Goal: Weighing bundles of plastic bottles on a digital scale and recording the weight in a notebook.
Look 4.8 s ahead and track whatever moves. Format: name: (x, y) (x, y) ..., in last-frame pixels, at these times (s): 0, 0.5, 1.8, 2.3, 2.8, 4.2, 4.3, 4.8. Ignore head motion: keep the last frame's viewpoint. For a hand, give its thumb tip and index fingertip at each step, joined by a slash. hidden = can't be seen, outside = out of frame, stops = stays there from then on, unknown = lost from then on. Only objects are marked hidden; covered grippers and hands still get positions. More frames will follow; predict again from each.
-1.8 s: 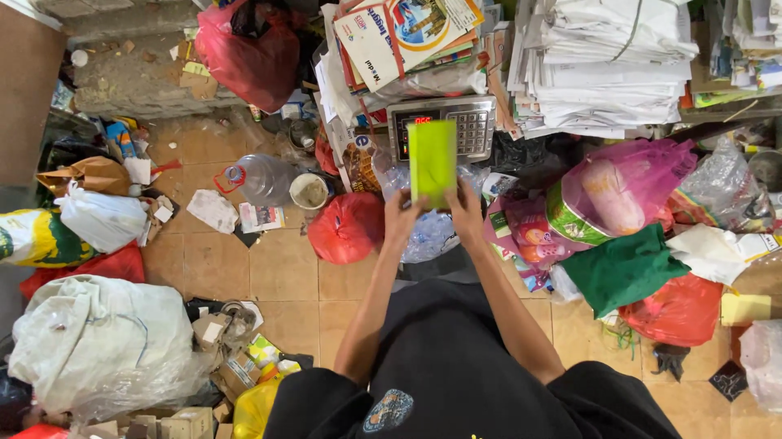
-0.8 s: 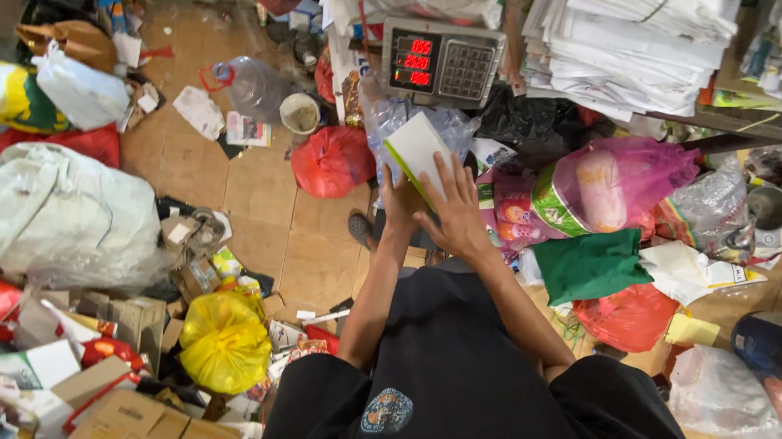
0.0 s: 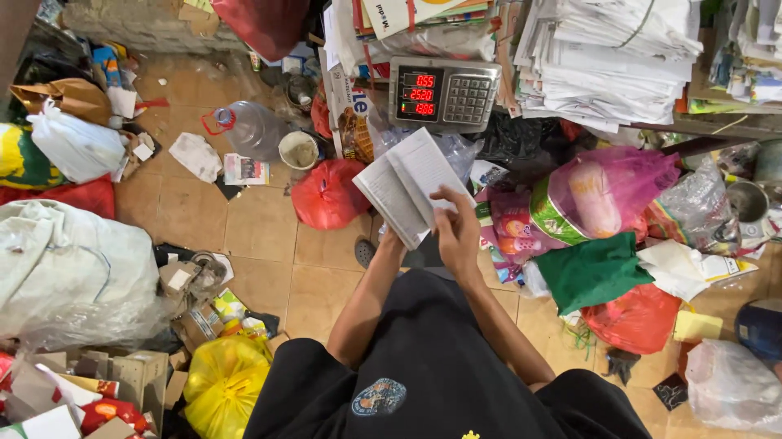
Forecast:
green-covered notebook: (412, 185) (396, 187) (474, 222) (443, 203) (406, 201) (424, 223) stops
blue pencil: hidden (373, 191) (489, 205) (460, 199) (379, 210) (421, 239) (429, 244) (440, 274)
left hand: (390, 185)/(423, 179) (382, 191)/(398, 184) (459, 230)/(462, 222) (432, 218)/(434, 205) (380, 212)/(374, 182) (394, 228)/(400, 210) (392, 230)/(398, 211) (392, 238)/(400, 220)
right hand: (436, 210)/(441, 185) (379, 207)/(377, 190) (472, 174)/(482, 173) (446, 175)/(457, 143) (369, 206)/(360, 180) (403, 218)/(404, 202) (404, 221)/(407, 209) (401, 235)/(414, 236)

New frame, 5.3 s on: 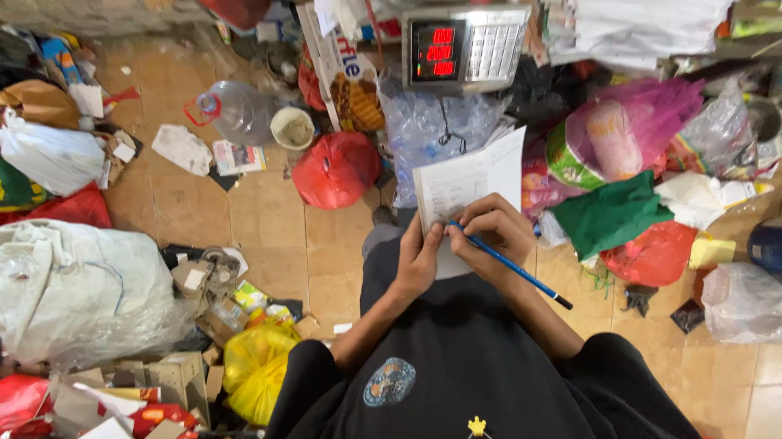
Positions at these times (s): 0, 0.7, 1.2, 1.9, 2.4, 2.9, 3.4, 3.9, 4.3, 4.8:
green-covered notebook: (468, 201) (490, 202) (475, 210) (453, 209) (463, 209) (502, 220) (492, 207) (485, 208) (488, 210) (497, 208)
blue pencil: (508, 263) (541, 280) (524, 272) (493, 288) (505, 290) (550, 276) (546, 286) (537, 287) (536, 288) (548, 284)
left hand: (440, 225)/(445, 206) (457, 238)/(464, 220) (445, 235)/(451, 217) (422, 238)/(427, 216) (435, 240)/(440, 219) (477, 235)/(484, 218) (460, 238)/(466, 216) (455, 240)/(462, 221) (457, 240)/(467, 222) (462, 234)/(469, 214)
right hand: (450, 227)/(469, 229) (477, 236)/(499, 242) (460, 234)/(480, 239) (433, 243)/(451, 250) (446, 243)/(467, 253) (494, 228)/(510, 238) (476, 237)/(495, 245) (468, 240)/(490, 248) (470, 239)/(490, 246) (479, 232)/(501, 241)

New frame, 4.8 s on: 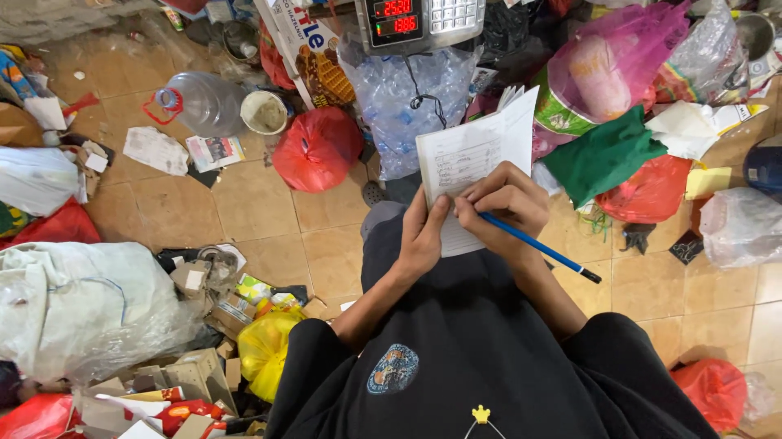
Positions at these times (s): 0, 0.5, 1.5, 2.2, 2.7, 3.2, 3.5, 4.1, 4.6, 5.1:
green-covered notebook: (477, 168) (479, 171) (479, 181) (471, 184) (460, 181) (464, 176) (469, 173) (467, 174) stops
blue pencil: (533, 241) (553, 240) (556, 252) (544, 255) (533, 247) (538, 237) (550, 232) (549, 228) (564, 230) (553, 237)
left hand: (443, 200)/(449, 178) (452, 207)/(460, 187) (452, 216)/(456, 191) (447, 220)/(449, 197) (434, 214)/(437, 188) (446, 206)/(446, 184) (449, 209)/(451, 187) (449, 203)/(448, 179) (448, 205)/(446, 183) (448, 211)/(449, 190)
right hand: (457, 197)/(480, 204) (465, 201)/(489, 204) (475, 206)/(502, 216) (468, 205)/(493, 220) (462, 197)/(488, 212) (466, 189)/(492, 205) (480, 184)/(506, 203) (483, 178)/(508, 199) (497, 183)/(522, 205) (488, 189)/(515, 211)

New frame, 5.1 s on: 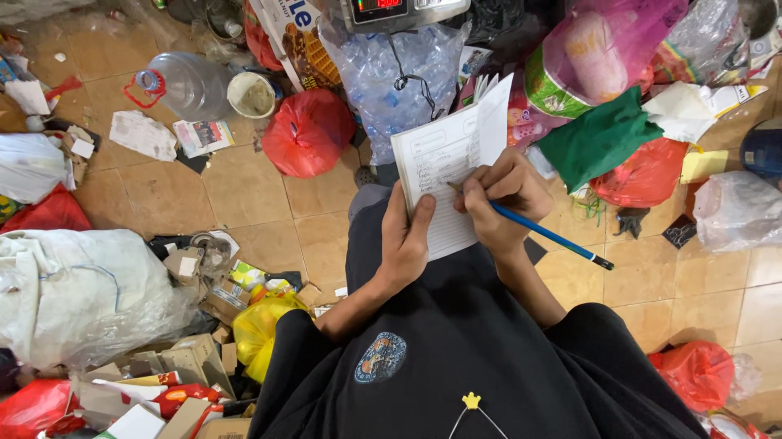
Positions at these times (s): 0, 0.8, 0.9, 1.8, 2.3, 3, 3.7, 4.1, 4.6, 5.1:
green-covered notebook: (450, 166) (451, 164) (449, 164) (452, 162) (413, 156) (438, 137) (462, 134) (451, 130) (448, 134) (452, 137)
blue pencil: (533, 227) (533, 217) (532, 217) (531, 223) (496, 196) (531, 148) (571, 131) (569, 130) (552, 142) (566, 138)
left hand: (430, 199)/(431, 178) (430, 194)/(431, 173) (429, 193)/(431, 172) (437, 204)/(441, 183) (406, 194)/(407, 172) (441, 170)/(434, 148) (467, 166)/(459, 143) (458, 166)/(445, 141) (463, 175)/(455, 154) (471, 175)/(461, 155)
right hand: (468, 177)/(495, 200) (475, 169)/(498, 193) (476, 168)/(499, 191) (460, 179)/(487, 184) (420, 165)/(441, 166) (446, 137)/(469, 136) (478, 123)/(511, 126) (477, 122)/(510, 125) (464, 130)/(498, 133) (482, 124)/(513, 131)

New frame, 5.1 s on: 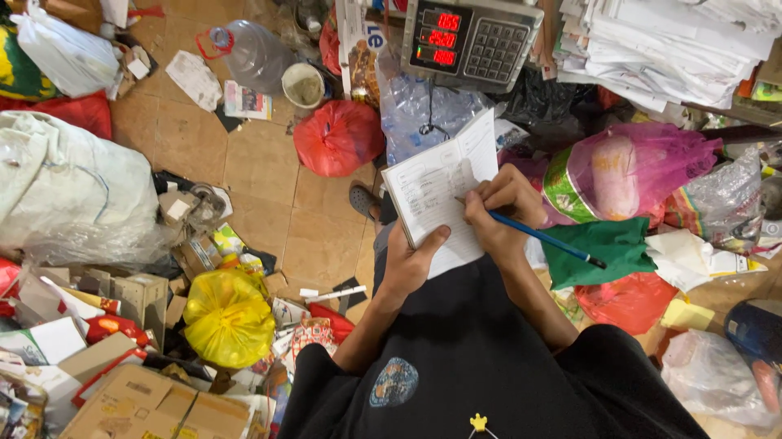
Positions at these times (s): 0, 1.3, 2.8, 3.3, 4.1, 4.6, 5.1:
green-covered notebook: (442, 193) (437, 190) (425, 190) (419, 187) (412, 191) (403, 212) (369, 201)
blue pencil: (533, 233) (534, 205) (517, 208) (511, 205) (490, 193) (441, 178) (385, 176)
left hand: (446, 232)/(445, 212) (438, 217)/(436, 194) (422, 219)/(407, 186) (416, 213)/(412, 189) (393, 211)/(390, 185) (353, 219)/(361, 195) (322, 201)/(343, 173)
right hand: (468, 192)/(491, 209) (469, 174)/(492, 190) (449, 174)/(474, 188) (449, 168)/(471, 188) (479, 173)/(449, 172) (392, 143)/(414, 146) (355, 139)/(369, 132)

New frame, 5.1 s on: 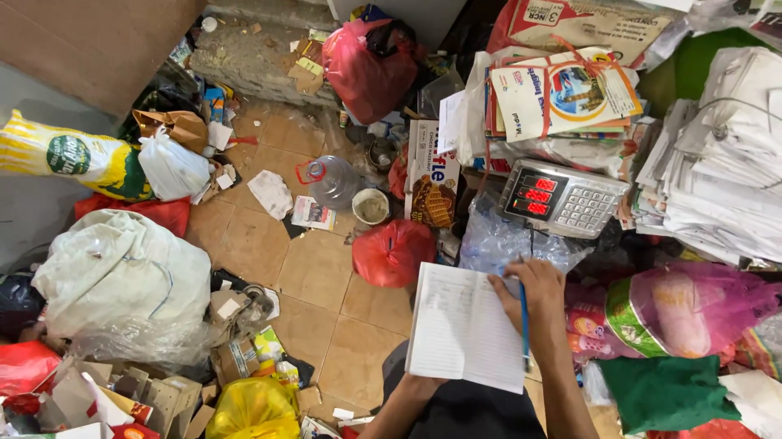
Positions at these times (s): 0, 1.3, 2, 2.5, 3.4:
green-covered notebook: (468, 327) (513, 321) (487, 278) (525, 186) (543, 135)
blue pencil: (524, 315) (548, 329) (481, 279) hidden hidden
left hand: (448, 330)/(463, 303) (504, 310)/(526, 296) (468, 276)/(480, 261) (528, 192)/(510, 159) (489, 274)/(489, 259)
right hand: (492, 278)/(508, 274) (551, 356)/(552, 300) (496, 285)/(517, 235) (545, 222)/(562, 198) (519, 296)/(520, 275)

